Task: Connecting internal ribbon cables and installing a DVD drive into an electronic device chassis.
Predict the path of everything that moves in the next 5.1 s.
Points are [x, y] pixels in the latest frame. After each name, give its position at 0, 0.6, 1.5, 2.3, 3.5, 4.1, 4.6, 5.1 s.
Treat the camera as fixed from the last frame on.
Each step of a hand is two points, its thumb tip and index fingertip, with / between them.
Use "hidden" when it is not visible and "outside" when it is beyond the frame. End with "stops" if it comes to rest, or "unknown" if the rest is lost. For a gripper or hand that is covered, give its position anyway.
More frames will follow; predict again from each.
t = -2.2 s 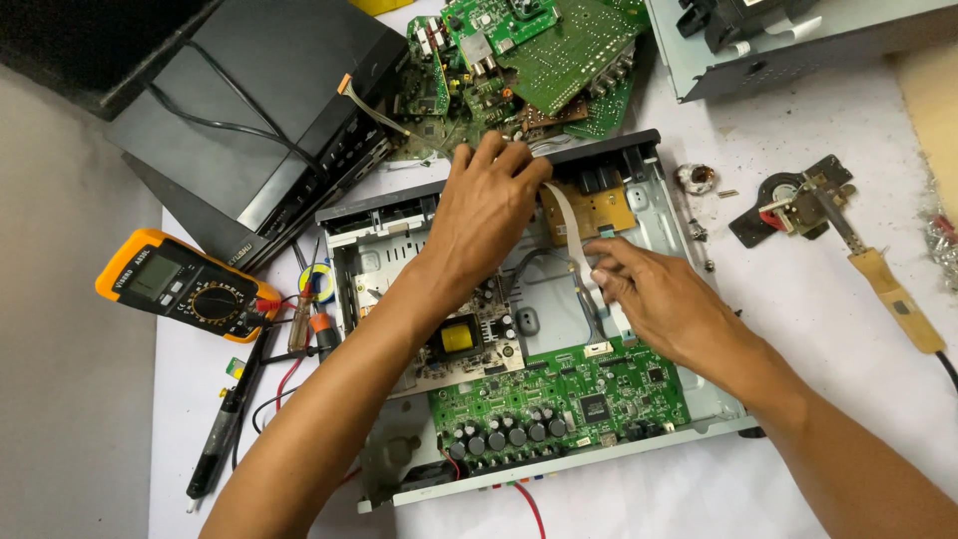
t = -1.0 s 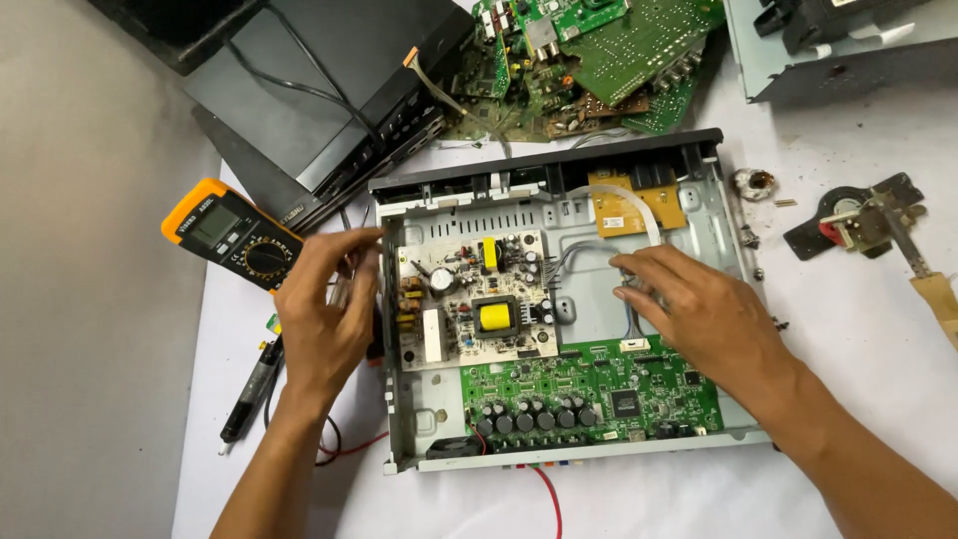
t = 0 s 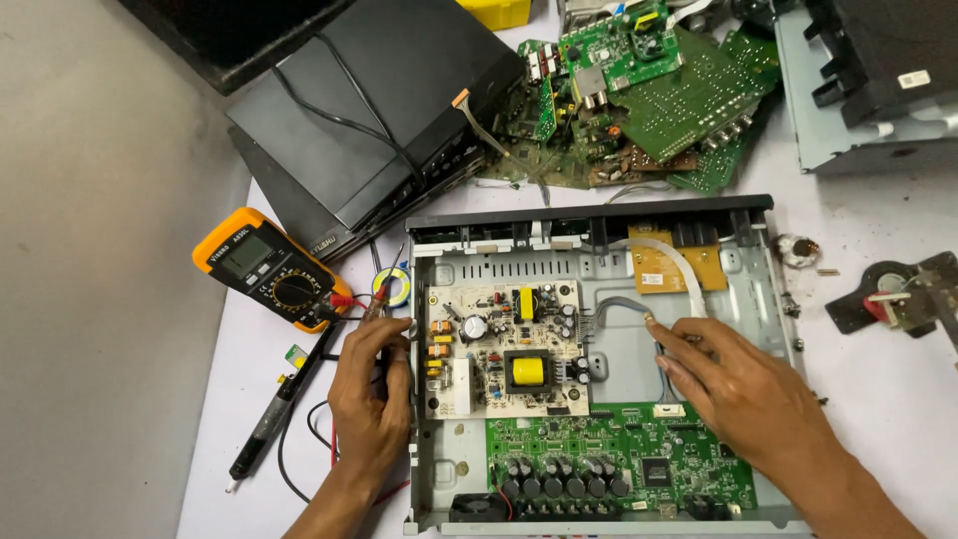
long white ribbon cable: [674, 256] [676, 269] [672, 263] [677, 263] [662, 304] [689, 282] [665, 323] [615, 330]
left hand: [393, 357]/[404, 325] [392, 366]/[412, 336] [413, 363]/[426, 347] [417, 364]/[429, 350] [414, 358]/[423, 345] stops
right hand: [664, 374]/[651, 326] [662, 375]/[652, 327] [671, 366]/[662, 329] [673, 358]/[675, 337] [767, 321]/[773, 280] [810, 313]/[789, 265] [765, 411]/[726, 349] [670, 438]/[643, 355]

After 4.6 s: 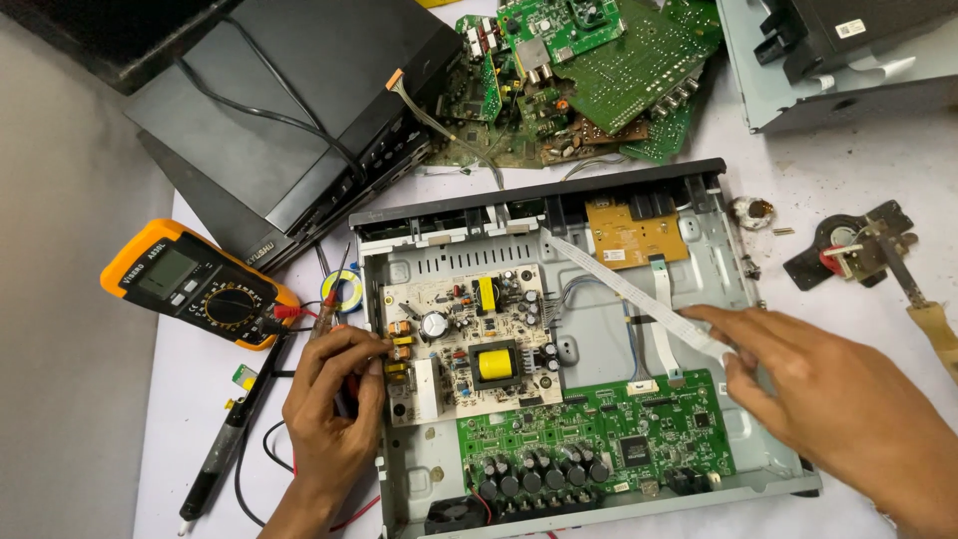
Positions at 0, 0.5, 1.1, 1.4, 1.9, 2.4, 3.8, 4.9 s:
long white ribbon cable: [632, 293] [581, 306] [595, 329] [586, 319] [549, 337] [595, 301] [585, 303] [582, 304]
right hand: [736, 372]/[693, 314] [646, 411]/[612, 329] [649, 413]/[607, 315] [604, 433]/[578, 335] [554, 470]/[535, 405] [591, 394]/[579, 328] [597, 398]/[561, 341] [614, 407]/[552, 358]

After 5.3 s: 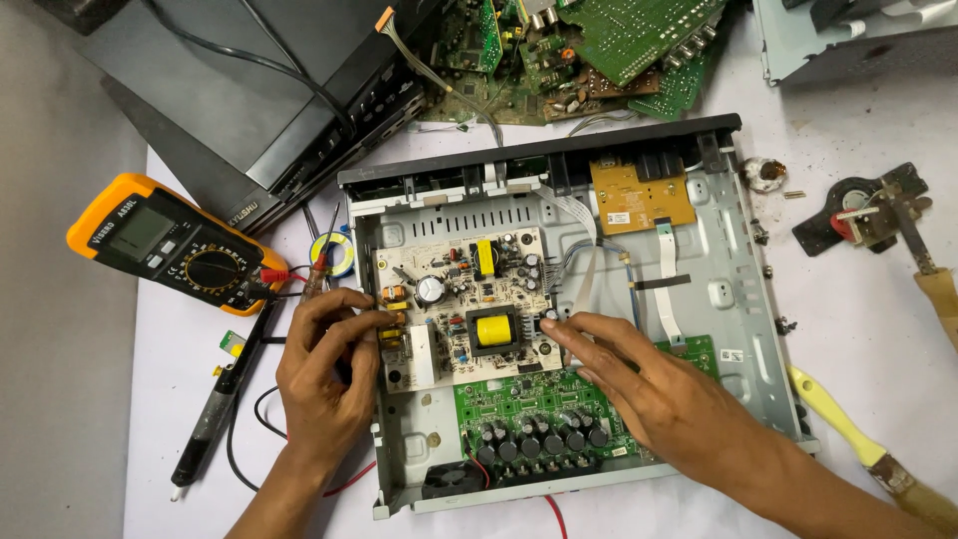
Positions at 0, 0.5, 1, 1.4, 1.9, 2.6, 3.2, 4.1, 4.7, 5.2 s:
long white ribbon cable: [585, 275] [586, 277] [572, 279] [577, 280] [569, 280] [567, 280] [566, 279] [567, 280] [567, 277] [590, 270]
right hand: [603, 380]/[554, 331] [596, 386]/[618, 356] [579, 381]/[586, 360] [582, 383]/[584, 360] [589, 383]/[587, 360] [591, 378]/[586, 363] [593, 378]/[585, 364] [592, 376]/[587, 363] [580, 382]/[590, 362] [580, 382]/[613, 302]

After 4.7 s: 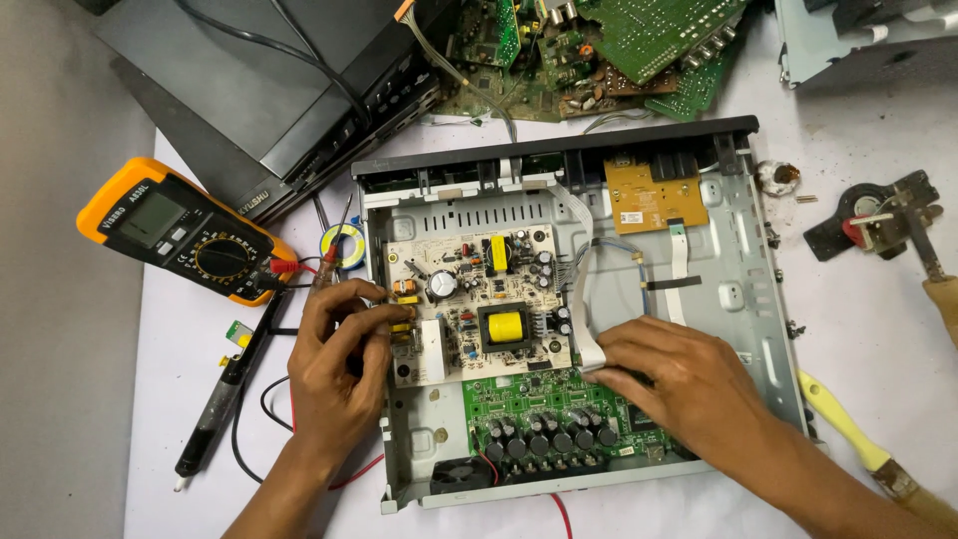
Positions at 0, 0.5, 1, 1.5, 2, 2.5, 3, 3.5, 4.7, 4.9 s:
long white ribbon cable: [579, 275] [601, 269] [580, 276] [576, 270] [577, 271] [593, 284] [593, 284] [593, 284] hidden hidden
black DVD drive: [877, 10] [877, 10] [877, 10] [877, 10] [877, 10] [877, 10] outside outside [524, 279] [507, 265]
left hand: [374, 323]/[404, 311] [375, 324]/[401, 311] [375, 324]/[404, 312] [376, 324]/[403, 310] [379, 323]/[403, 312] [371, 333]/[397, 322] [375, 337]/[397, 325] [372, 342]/[399, 328] [490, 317]/[473, 274] [444, 294]/[448, 261]
right hand: [589, 381]/[600, 362] [588, 381]/[623, 302] [587, 375]/[600, 324] [586, 382]/[570, 300] [588, 384]/[568, 298] [679, 353]/[707, 263] outside outside [539, 479]/[616, 327] [603, 538]/[641, 409]

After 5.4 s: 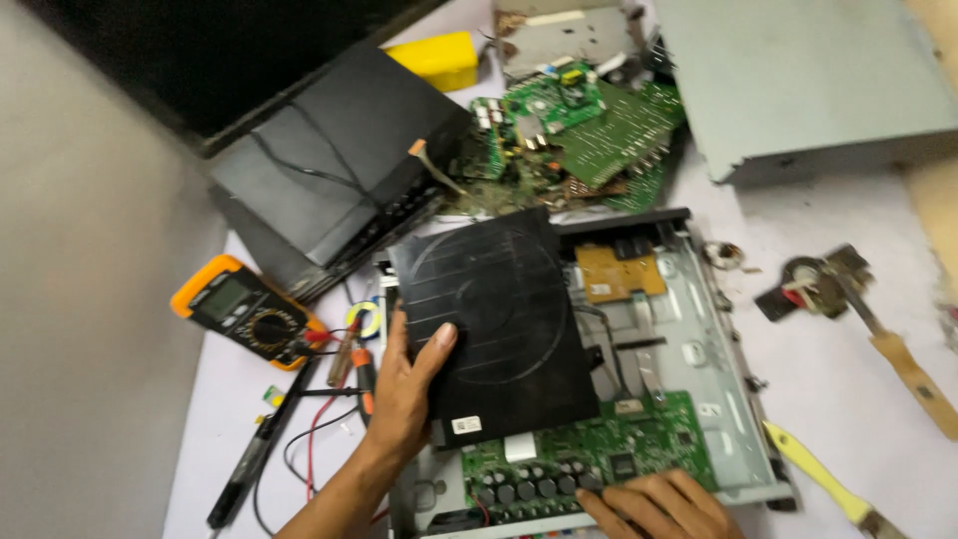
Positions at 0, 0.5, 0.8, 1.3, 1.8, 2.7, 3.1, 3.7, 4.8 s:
black DVD drive: [491, 326] [479, 311] [476, 313] [508, 322] [509, 326] [507, 327] [480, 304] [494, 307] [534, 288]
black-handled screwdriver: [777, 499] [777, 499] [777, 499] [800, 521] [693, 339] [686, 300] [853, 519] [784, 515] [784, 515]
left hand: [448, 329]/[434, 285] [474, 341]/[449, 281] [477, 349]/[450, 297] [497, 350]/[460, 279] [499, 357]/[443, 285] [499, 351]/[454, 288] [468, 325]/[443, 278] [485, 328]/[457, 282] [505, 336]/[480, 287]
right hand: [580, 537]/[574, 490] outside/[595, 500] [795, 482]/[797, 452] [794, 535]/[775, 535] [674, 330]/[681, 327] [664, 275]/[680, 286] [811, 498]/[836, 486] [762, 488]/[761, 426] [354, 326]/[350, 331]

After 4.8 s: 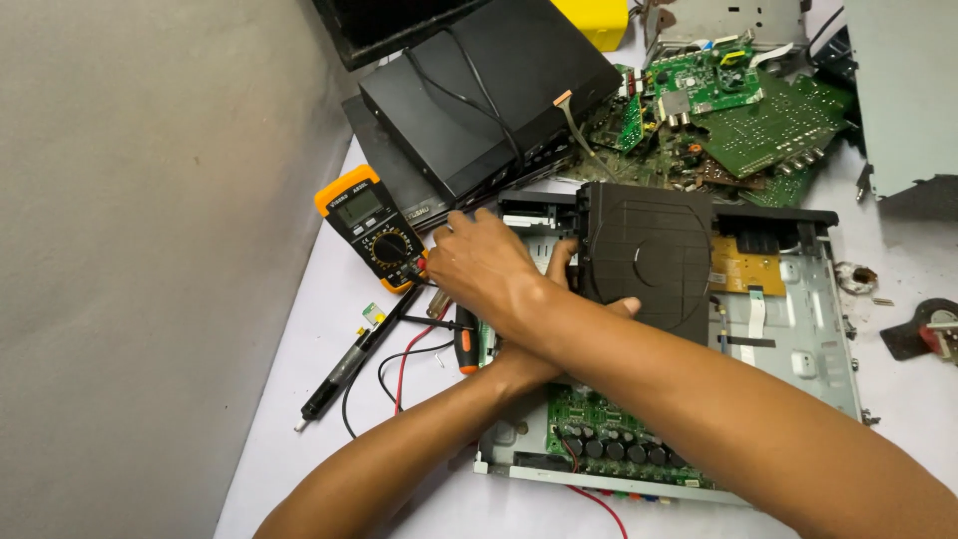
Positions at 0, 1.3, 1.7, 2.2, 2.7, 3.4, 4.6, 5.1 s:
black DVD drive: [645, 262] [647, 299] [648, 299] [646, 290] [639, 286] [673, 326] [608, 319] [611, 318]
clear-handled screwdriver with red collar: [440, 302] [823, 294] [840, 307] [830, 311] [808, 323] [933, 295] [691, 353] [721, 354]
left hand: [614, 301]/[598, 248] [630, 303]/[568, 244] [631, 302]/[569, 244] [622, 286]/[567, 239] [608, 280]/[565, 237] [633, 312]/[636, 262] [569, 323]/[525, 274] [560, 321]/[531, 304]
right hand: [456, 261]/[448, 265] [806, 315]/[862, 226] [839, 306]/[887, 265] [834, 325]/[872, 319] [815, 314]/[785, 311] [934, 294]/[884, 319] [711, 371]/[692, 402] [736, 374]/[718, 406]

